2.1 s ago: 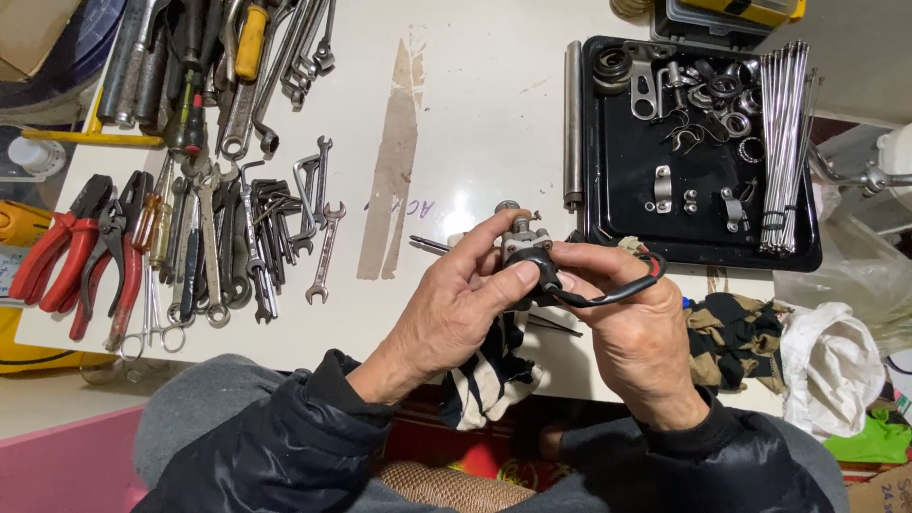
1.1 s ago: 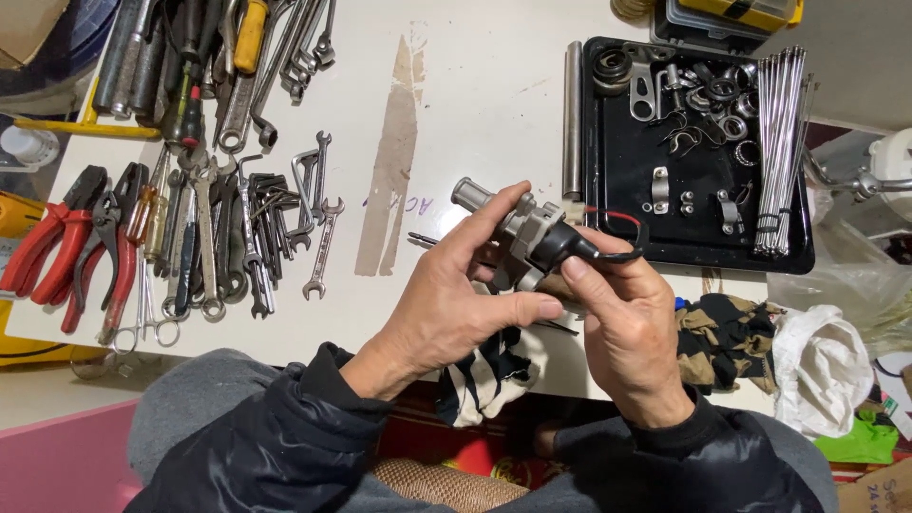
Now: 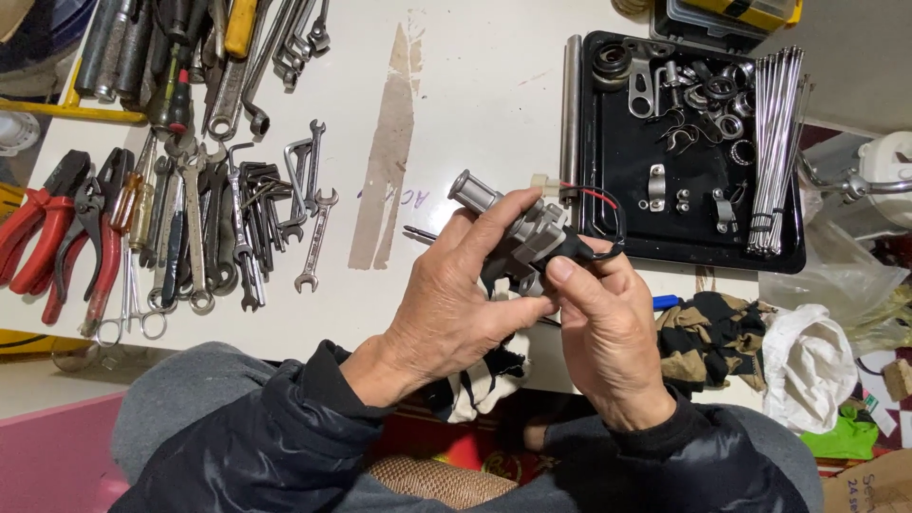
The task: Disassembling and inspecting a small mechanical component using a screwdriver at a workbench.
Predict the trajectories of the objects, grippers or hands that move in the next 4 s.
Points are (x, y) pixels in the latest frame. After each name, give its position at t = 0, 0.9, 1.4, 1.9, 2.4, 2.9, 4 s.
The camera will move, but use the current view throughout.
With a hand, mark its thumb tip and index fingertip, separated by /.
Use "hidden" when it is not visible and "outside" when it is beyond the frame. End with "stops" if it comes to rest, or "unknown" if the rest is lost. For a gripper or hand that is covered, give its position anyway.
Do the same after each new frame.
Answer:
metal ignition switch with wire and connector: (530, 232) (529, 233) (539, 233) (523, 230) (375, 130) (358, 130) (444, 178)
left hand: (547, 308)/(540, 193) (549, 305)/(536, 195) (514, 248)/(464, 210) (503, 234)/(510, 202) (331, 119)/(378, 106) (313, 115)/(348, 103) (418, 158)/(441, 150)
right hand: (556, 263)/(559, 234) (557, 266)/(563, 233) (572, 258)/(537, 230) (569, 261)/(559, 223) (660, 206)/(636, 199) (638, 209)/(620, 206) (575, 247)/(595, 211)

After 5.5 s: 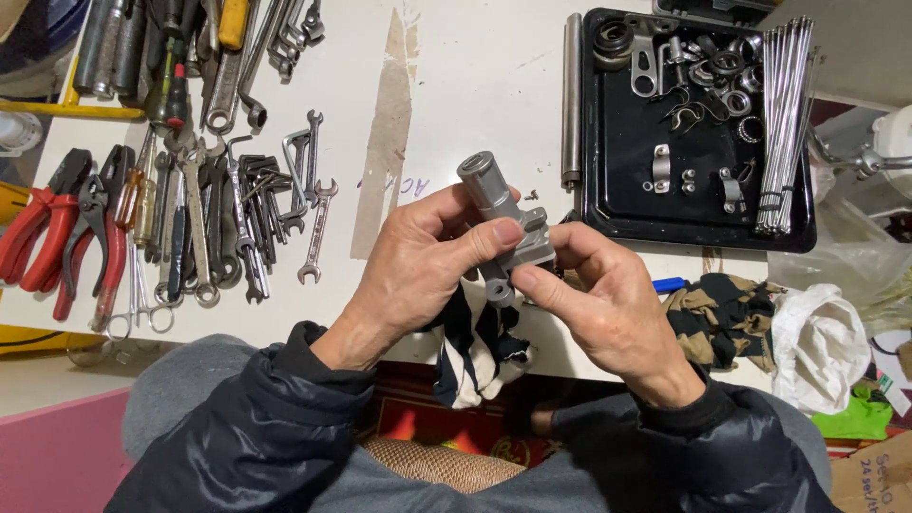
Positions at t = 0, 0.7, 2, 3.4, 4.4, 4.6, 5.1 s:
left hand: (515, 227)/(522, 207) (505, 212)/(513, 197) (511, 217)/(520, 203) (488, 205)/(514, 183) (497, 214)/(503, 185) stops
right hand: (518, 272)/(513, 253) (519, 271)/(517, 247) (519, 283)/(518, 259) (535, 249)/(525, 202) (531, 259)/(533, 197) stops

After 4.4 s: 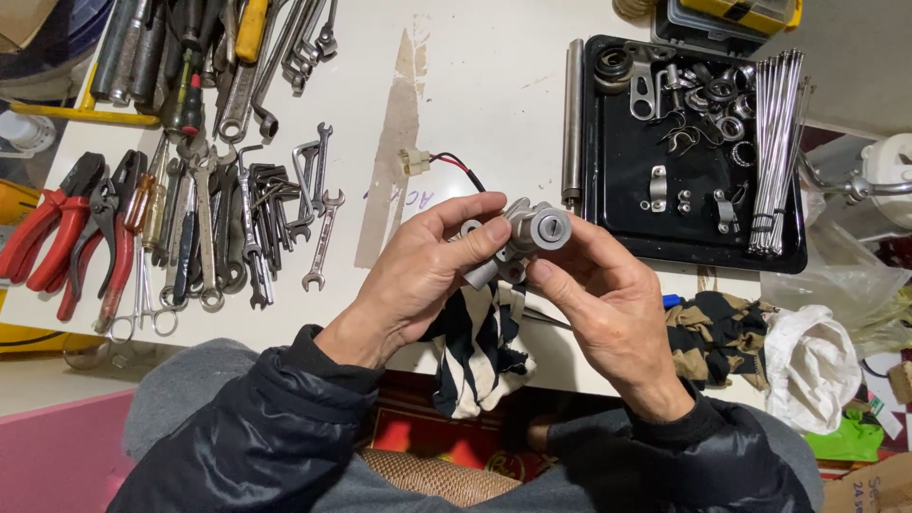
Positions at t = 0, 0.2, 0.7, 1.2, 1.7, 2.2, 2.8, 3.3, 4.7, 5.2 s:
left hand: (504, 228)/(509, 200) (505, 229)/(509, 201) (507, 233)/(509, 203) (509, 237)/(509, 209) (510, 238)/(507, 216) (510, 239)/(505, 217) (510, 242)/(484, 206) (512, 243)/(480, 209) (511, 244)/(488, 217) (491, 216)/(499, 207)
right hand: (535, 272)/(538, 212) (534, 270)/(538, 215) (534, 272)/(536, 218) (529, 271)/(528, 222) (523, 272)/(516, 230) (522, 271)/(514, 230) (517, 274)/(515, 229) (518, 275)/(518, 232) (517, 275)/(514, 236) (523, 269)/(524, 218)

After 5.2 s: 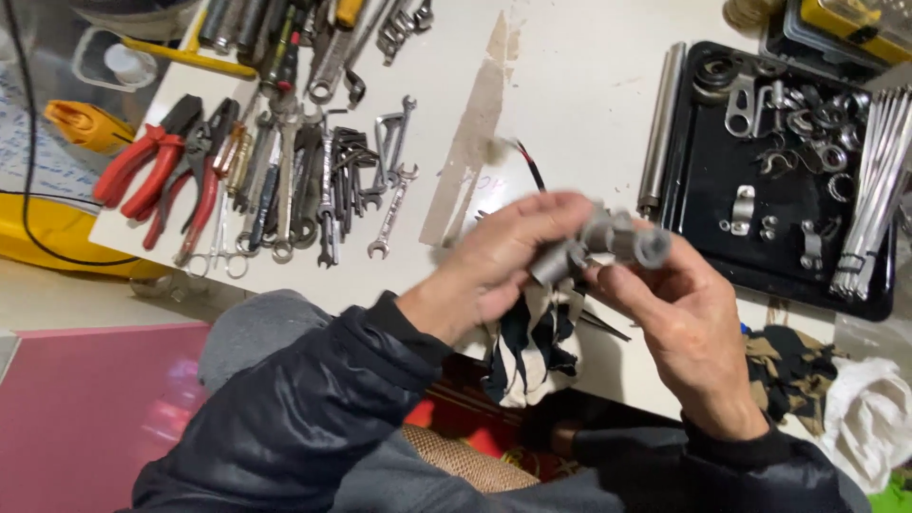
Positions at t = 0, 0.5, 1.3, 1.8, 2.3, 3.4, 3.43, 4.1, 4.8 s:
metal ignition switch with wire and connector: (596, 238) (541, 178) (529, 169) (539, 185) (545, 192) (563, 245) (566, 242) (562, 255) (563, 242)
black plastic cylindrical cover: hidden (656, 258) (656, 258) (643, 256) (672, 226) (656, 244) (656, 244) (656, 252) (680, 244)
black and cream striped rag: (530, 342) (513, 314) (553, 329) stops
left hand: (584, 213)/(589, 206) (533, 139)/(534, 159) (524, 133)/(523, 143) (538, 155)/(529, 148) (544, 161)/(530, 146) (617, 254)/(586, 214) (616, 255)/(586, 213) (600, 230)/(588, 216) (583, 207)/(592, 205)
right hand: (608, 271)/(612, 220) (534, 327)/(525, 315) (630, 268)/(644, 236) (632, 272)/(647, 236) (639, 248)/(662, 215) (644, 258)/(639, 222) (642, 259)/(637, 223) (645, 261)/(631, 230) (663, 253)/(652, 234)

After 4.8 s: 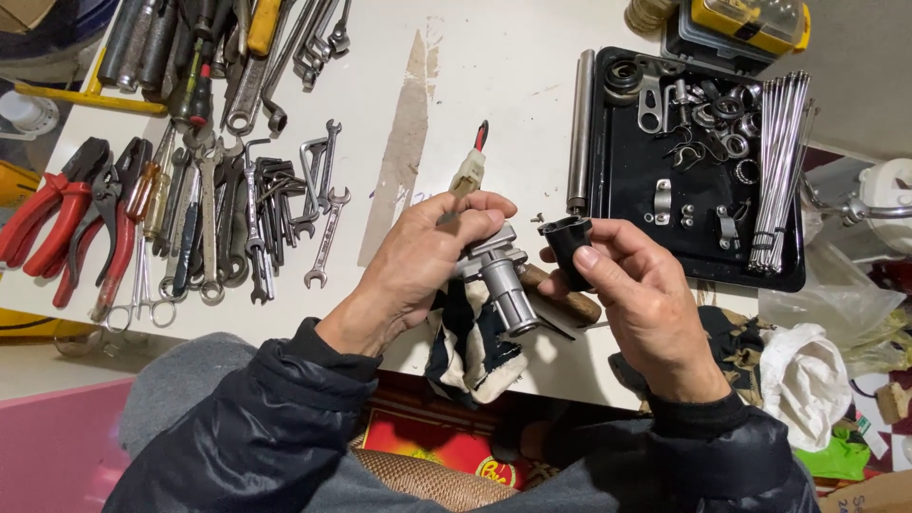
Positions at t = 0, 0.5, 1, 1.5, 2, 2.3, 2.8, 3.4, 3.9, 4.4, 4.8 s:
metal ignition switch with wire and connector: (489, 254) (480, 233) (482, 225) (507, 241) (515, 238) (515, 238) (491, 216) (506, 235) (509, 235) stops
black plastic cylindrical cover: (573, 251) (587, 259) (568, 270) (560, 262) (567, 261) (569, 258) (603, 247) (569, 256) (566, 261) (563, 261) (556, 266)
left hand: (502, 218)/(512, 215) (476, 195)/(487, 189) (473, 183)/(484, 170) (501, 219)/(516, 167) (517, 250)/(530, 191) (520, 250)/(531, 201) (493, 236)/(497, 165) (512, 255)/(527, 187) (514, 257)/(532, 191) (557, 284)/(517, 229) (540, 268)/(524, 196)
right hand: (583, 254)/(574, 236) (584, 281)/(584, 229) (549, 294)/(565, 248) (537, 284)/(560, 244) (550, 286)/(571, 248) (554, 285)/(572, 245) (614, 246)/(600, 232) (568, 278)/(568, 235) (556, 287)/(563, 244) (551, 286)/(564, 250) (539, 276)/(568, 248)

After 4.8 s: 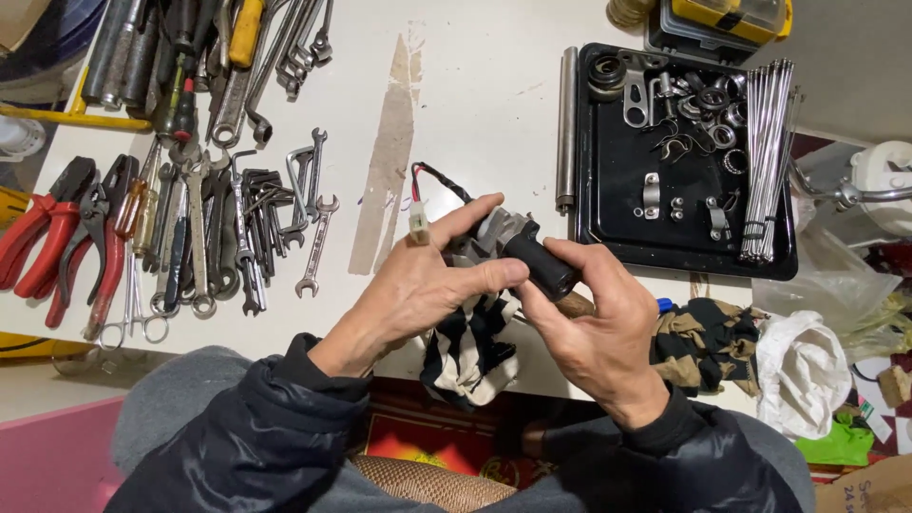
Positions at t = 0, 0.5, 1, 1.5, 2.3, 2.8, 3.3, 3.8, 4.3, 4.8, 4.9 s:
metal ignition switch with wire and connector: (494, 232) (492, 250) (492, 230) (455, 219) (462, 222) (464, 220) (478, 227) stops
black plastic cylindrical cover: (539, 265) (528, 271) (516, 267) (482, 251) (490, 255) (489, 257) (500, 269) stops
small screw: (525, 217) (525, 217) (525, 217) (525, 217) (532, 212) (518, 218) (499, 235) (501, 237) (499, 236) hidden hidden
left hand: (520, 267)/(505, 196) (538, 306)/(515, 221) (531, 310)/(503, 196) (498, 282)/(461, 183) (509, 290)/(470, 189) (511, 298)/(465, 181) (518, 312)/(479, 191) (524, 313)/(480, 192) (525, 311)/(479, 192) (523, 310)/(490, 190) (522, 307)/(498, 202)
right hand: (522, 276)/(550, 247) (517, 296)/(540, 255) (575, 239)/(567, 205) (546, 213)/(543, 213) (536, 211)/(540, 211) (525, 227)/(539, 226) (506, 250)/(517, 241) stops

